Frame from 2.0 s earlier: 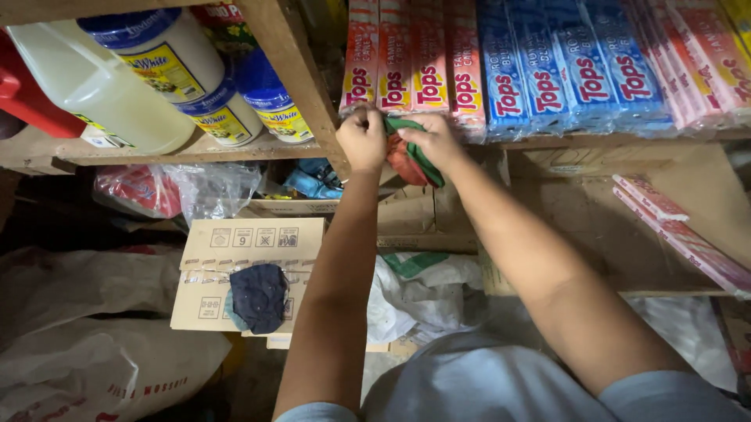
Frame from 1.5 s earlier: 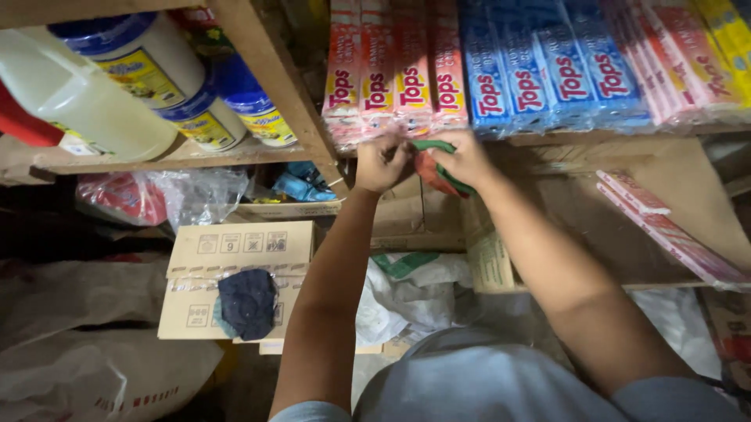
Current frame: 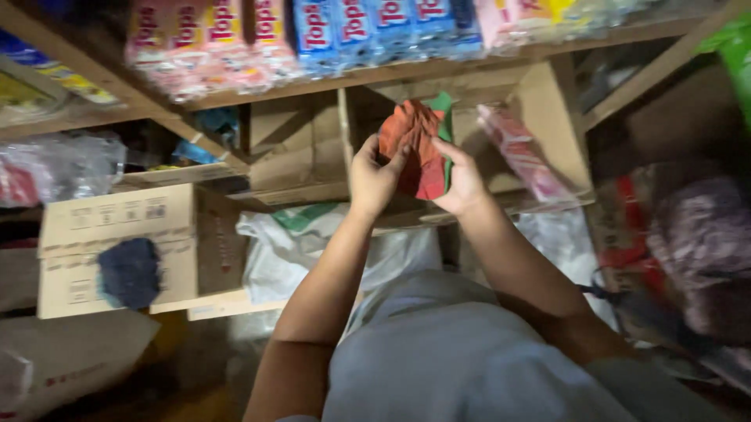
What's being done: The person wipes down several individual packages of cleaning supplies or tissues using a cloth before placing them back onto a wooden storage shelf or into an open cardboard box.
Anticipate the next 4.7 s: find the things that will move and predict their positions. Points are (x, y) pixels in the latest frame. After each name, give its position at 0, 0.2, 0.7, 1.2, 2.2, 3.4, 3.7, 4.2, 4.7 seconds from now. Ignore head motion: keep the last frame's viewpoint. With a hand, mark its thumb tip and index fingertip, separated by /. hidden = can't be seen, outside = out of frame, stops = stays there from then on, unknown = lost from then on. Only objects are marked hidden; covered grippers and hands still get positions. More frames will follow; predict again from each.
orange, green and navy cloth: (418, 147) (513, 127) (621, 132) (596, 118) (456, 116) (500, 72) (518, 69) (526, 90) (558, 107)
long pink Tops detergent bar: (528, 164) (524, 165) (513, 166) (486, 165) (428, 193) (423, 171) (427, 158) (416, 133) (416, 148)
left hand: (407, 146)/(400, 142) (454, 155)/(442, 141) (548, 176)/(551, 178) (494, 170)/(504, 170) (430, 218)/(434, 190) (374, 233)/(398, 195) (363, 208)/(388, 188) (333, 155)/(350, 152) (394, 149)/(378, 134)
right hand: (440, 138)/(416, 129) (533, 129)/(514, 112) (654, 123)/(635, 94) (620, 113)/(598, 92) (455, 142)/(459, 103) (504, 82)/(498, 79) (527, 70)/(526, 65) (535, 94)/(529, 74) (577, 103)/(559, 110)

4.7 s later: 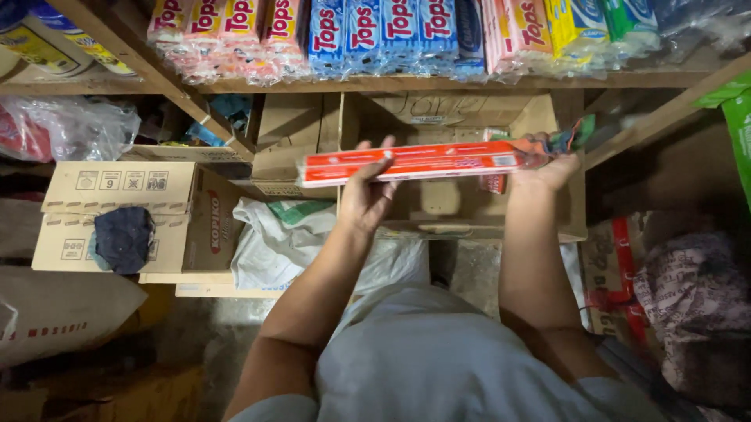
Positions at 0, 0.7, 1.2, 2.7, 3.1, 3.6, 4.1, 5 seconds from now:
orange, green and navy cloth: (554, 142) (419, 162) (341, 174) (421, 168) (332, 191) (317, 104) (308, 81) (467, 168)
long pink Tops detergent bar: (411, 163) (386, 165) hidden (425, 95) (299, 60) outside outside (268, 7)
left hand: (381, 162)/(369, 145) (367, 158)/(362, 141) (345, 181)/(366, 149) (362, 197)/(368, 186) (292, 140)/(296, 129) (274, 66)/(273, 61) (273, 51)/(282, 64) (422, 150)/(424, 155)
right hand: (573, 141)/(555, 145) (394, 190)/(416, 143) (339, 195)/(333, 137) (429, 142)/(421, 139) (309, 179)/(314, 132) (293, 88)/(303, 58) (289, 53)/(298, 26) (483, 148)/(476, 147)

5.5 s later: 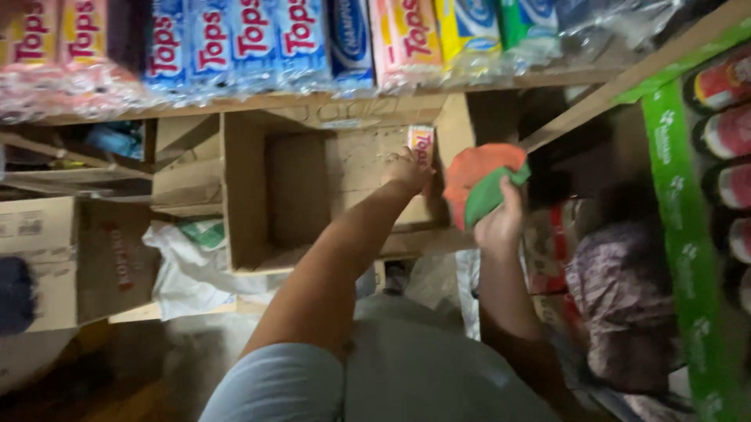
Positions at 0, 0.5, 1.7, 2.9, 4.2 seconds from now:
orange, green and navy cloth: (483, 182) (486, 171) (325, 126) (355, 139) (313, 182)
short pink Tops detergent bar: (420, 152) (425, 137) (286, 216) (268, 211) (276, 198)
left hand: (436, 174)/(418, 152) (426, 151)/(420, 129) (270, 211)/(299, 182) (270, 232)/(287, 191) (265, 190)/(291, 186)
right hand: (508, 179)/(507, 164) (508, 165)/(503, 155) (321, 131)/(321, 91) (365, 105)/(351, 98) (331, 149)/(296, 134)

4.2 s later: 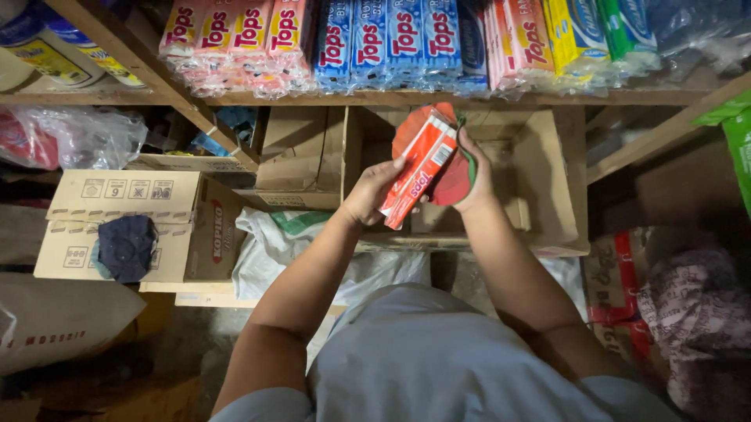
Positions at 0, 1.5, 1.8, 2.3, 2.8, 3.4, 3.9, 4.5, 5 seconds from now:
orange, green and navy cloth: (444, 162) (470, 129) (488, 130) (388, 169) (388, 141) (375, 167) (382, 142) (335, 212) (325, 194)
short pink Tops detergent bar: (419, 168) (422, 155) (421, 150) (404, 161) (375, 172) (379, 158) (371, 167) (322, 148) (244, 39)
left hand: (402, 164)/(419, 166) (400, 163)/(411, 161) (379, 169)/(388, 164) (374, 185)/(381, 182) (352, 193)/(358, 179) (353, 190)/(359, 180) (352, 197)/(354, 176) (292, 183)/(301, 169) (242, 82)/(244, 72)
right hand: (469, 132)/(436, 120) (457, 147)/(438, 131) (493, 141)/(494, 115) (372, 203)/(364, 168) (388, 162)/(378, 135) (384, 182)/(375, 164) (395, 161)/(384, 145) (348, 224)/(328, 213) (335, 209)/(325, 195)

